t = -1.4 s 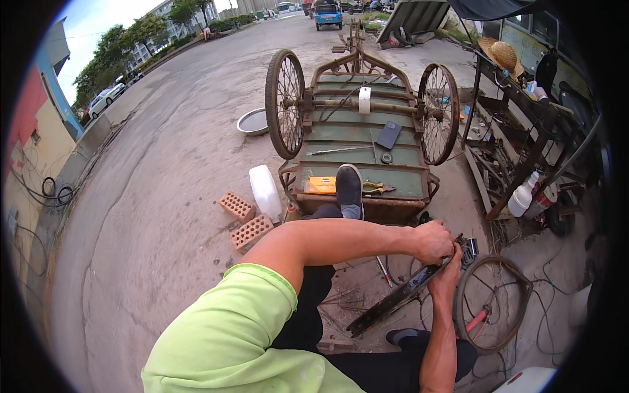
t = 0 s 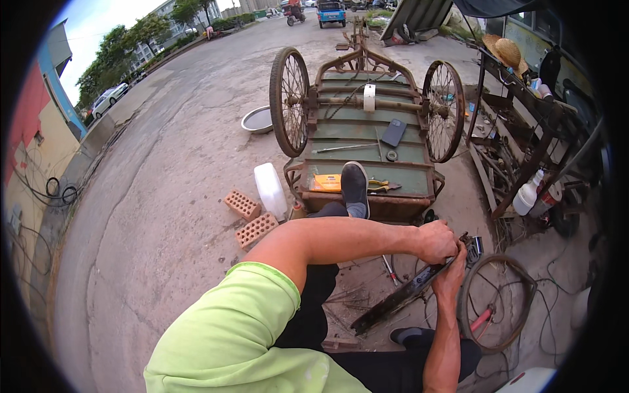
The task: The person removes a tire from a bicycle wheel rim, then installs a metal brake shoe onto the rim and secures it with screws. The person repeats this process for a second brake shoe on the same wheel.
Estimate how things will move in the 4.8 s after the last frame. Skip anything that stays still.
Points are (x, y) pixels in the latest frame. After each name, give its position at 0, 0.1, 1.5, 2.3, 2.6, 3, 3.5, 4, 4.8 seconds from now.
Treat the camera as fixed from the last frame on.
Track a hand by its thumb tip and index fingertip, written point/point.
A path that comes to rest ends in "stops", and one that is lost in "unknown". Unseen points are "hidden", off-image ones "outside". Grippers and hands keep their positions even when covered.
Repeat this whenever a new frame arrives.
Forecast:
rusty spoked wheel with black metal rim: (408, 287) (407, 288) (405, 289) (419, 285) (423, 283) (421, 281) (424, 284) (427, 287) (414, 288)
left hand: (437, 260)/(442, 256) (437, 261)/(441, 256) (435, 262)/(439, 257) (437, 251)/(442, 242) (438, 261)/(435, 247) (434, 280)/(433, 250) (434, 288)/(431, 259) (437, 284)/(434, 260) (443, 263)/(447, 258)
right hand: (440, 259)/(459, 240) (441, 259)/(459, 240) (438, 260)/(458, 240) (440, 258)/(462, 241) (441, 260)/(466, 243) (456, 268)/(478, 251) (457, 268)/(461, 265) (452, 264)/(452, 263) (442, 266)/(441, 267)

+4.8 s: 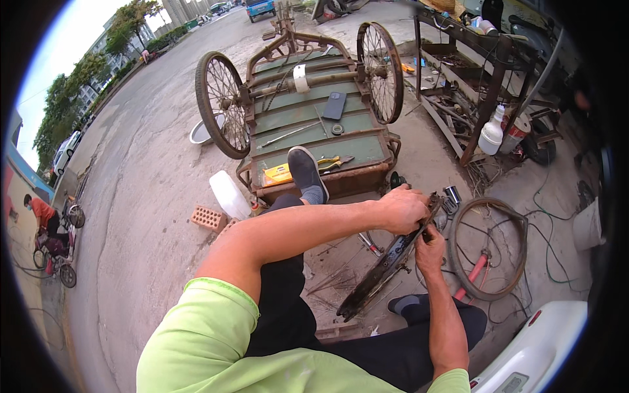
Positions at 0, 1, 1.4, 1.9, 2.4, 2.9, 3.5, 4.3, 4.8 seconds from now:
rusty spoked wheel with black metal rim: (391, 259) (398, 256) (394, 257) (394, 257) (398, 238) (391, 239) (390, 243) (392, 244) (384, 246)
left hand: (414, 226)/(417, 220) (407, 223)/(413, 216) (401, 221)/(404, 208) (395, 230)/(394, 217) (399, 217)/(395, 205) (389, 223)/(378, 214) (378, 234)/(367, 223) (383, 223)/(374, 212) (391, 212)/(394, 207)
right hand: (416, 229)/(415, 230) (408, 231)/(410, 222) (411, 230)/(410, 223) (415, 225)/(413, 222) (399, 244)/(399, 234) (391, 251)/(394, 241) (406, 207)/(405, 200) (398, 202)/(396, 204) (388, 216)/(387, 213)

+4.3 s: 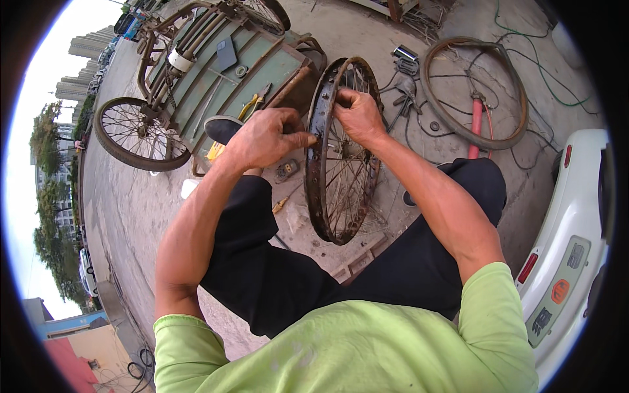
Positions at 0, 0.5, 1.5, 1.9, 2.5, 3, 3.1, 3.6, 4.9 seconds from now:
rusty spoked wheel with black metal rim: (343, 151) (337, 159) (336, 166) (338, 166) (340, 166) (339, 167) (338, 169) (335, 171) (344, 173)
left hand: (310, 139)/(296, 133) (315, 120)/(317, 111) (323, 125)/(324, 116) (324, 126)/(327, 115) (324, 124)/(324, 114) (323, 106)/(319, 98) (321, 106)/(320, 98) (323, 112)/(327, 104) (326, 99)/(328, 92)
right hand: (323, 102)/(325, 104) (319, 125)/(319, 121) (327, 128)/(329, 128) (330, 129)/(327, 126) (328, 130)/(329, 125) (327, 133)/(328, 128) (326, 134)/(326, 130) (335, 135)/(334, 132) (339, 135)/(336, 134)

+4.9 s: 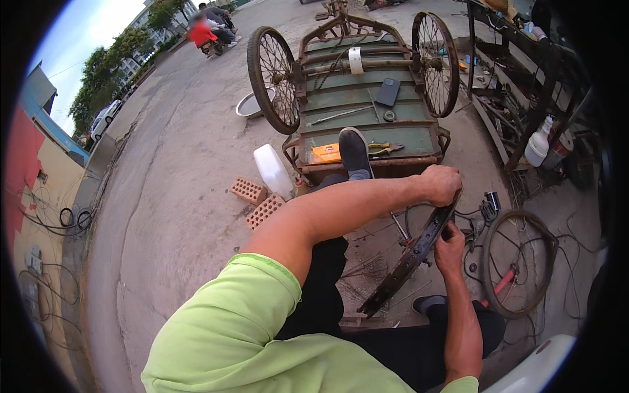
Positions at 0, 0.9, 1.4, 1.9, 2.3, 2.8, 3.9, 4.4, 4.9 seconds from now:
rusty spoked wheel with black metal rim: (415, 253) (421, 252) (431, 233) (432, 230) (429, 234) (425, 236) (450, 214) (452, 204) (456, 202)
left hand: (445, 198)/(447, 194) (447, 206)/(441, 204) (441, 196)/(435, 186) (438, 185)/(436, 175) (429, 184)/(427, 174) (439, 197)/(438, 186) (459, 179)/(455, 174) (452, 172)/(448, 170) (458, 170)/(454, 171)
right hand: (435, 228)/(433, 225) (436, 221)/(433, 219) (441, 216)/(442, 209) (478, 212)/(480, 207) (482, 213)/(484, 207) (470, 228)/(473, 221) (427, 285)/(428, 288) (403, 279)/(406, 281) (405, 281)/(405, 282)

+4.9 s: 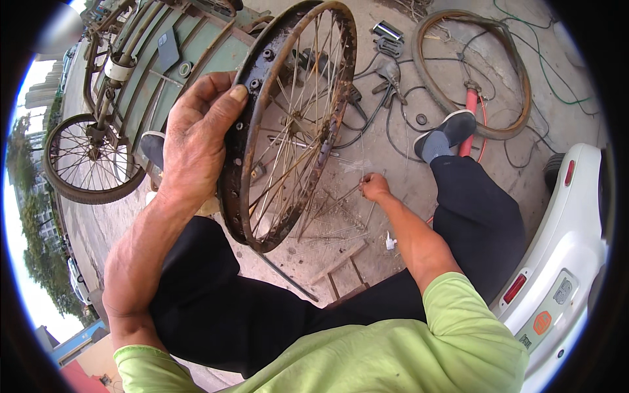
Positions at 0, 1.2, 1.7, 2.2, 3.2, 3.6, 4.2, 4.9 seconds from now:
rusty spoked wheel with black metal rim: (290, 126) (298, 169) (319, 176) (311, 162) (296, 164) (295, 164) (300, 165) (297, 175)
thin metal spoke: (353, 190) (364, 115) (384, 57) (369, 63) (381, 136) (355, 143) (325, 142) (319, 146)
left hand: (238, 88)/(247, 85) (239, 162)/(217, 151) (295, 163)/(258, 136) (255, 168)/(229, 141) (241, 168)/(218, 145) (240, 166)/(216, 145) (248, 168)/(222, 143) (261, 175)/(230, 148)
right hand: (360, 184)/(361, 184) (328, 134)/(324, 130) (362, 109)/(359, 98) (358, 102)/(350, 91) (367, 123)/(357, 134) (351, 134)/(346, 137) (350, 135)/(337, 138) (342, 153)/(337, 146)

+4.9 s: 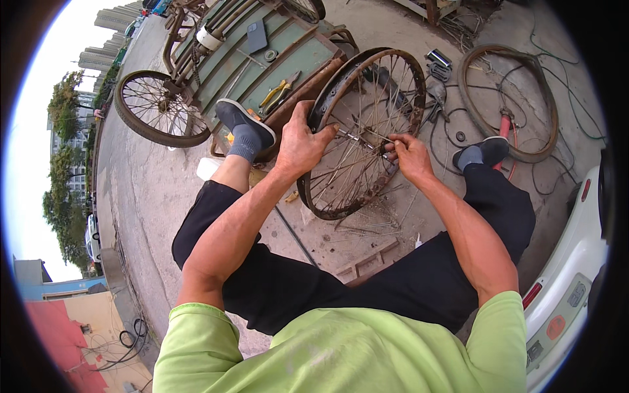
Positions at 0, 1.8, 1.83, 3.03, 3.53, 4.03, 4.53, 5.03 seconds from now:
rusty spoked wheel with black metal rim: (361, 136) (430, 147) (430, 147) (410, 116) (410, 116) (403, 121) (413, 137) (417, 146)
thin metal spoke: (375, 134) (374, 127) (372, 125) (356, 109) (358, 117) (380, 95) (391, 107) (413, 119)
left hand: (334, 127)/(313, 105) (368, 118)/(372, 125) (367, 116)/(370, 124) (350, 99)/(355, 109) (347, 107)/(351, 116) (378, 75)/(374, 82) (381, 80)/(390, 93) (409, 93)/(412, 109)
right hand: (394, 142)/(390, 137) (484, 99)/(473, 90) (484, 99)/(473, 90) (444, 136)/(443, 121) (447, 139)/(441, 127) (430, 153)/(424, 141) (460, 123)/(450, 110) (436, 102)/(425, 92)

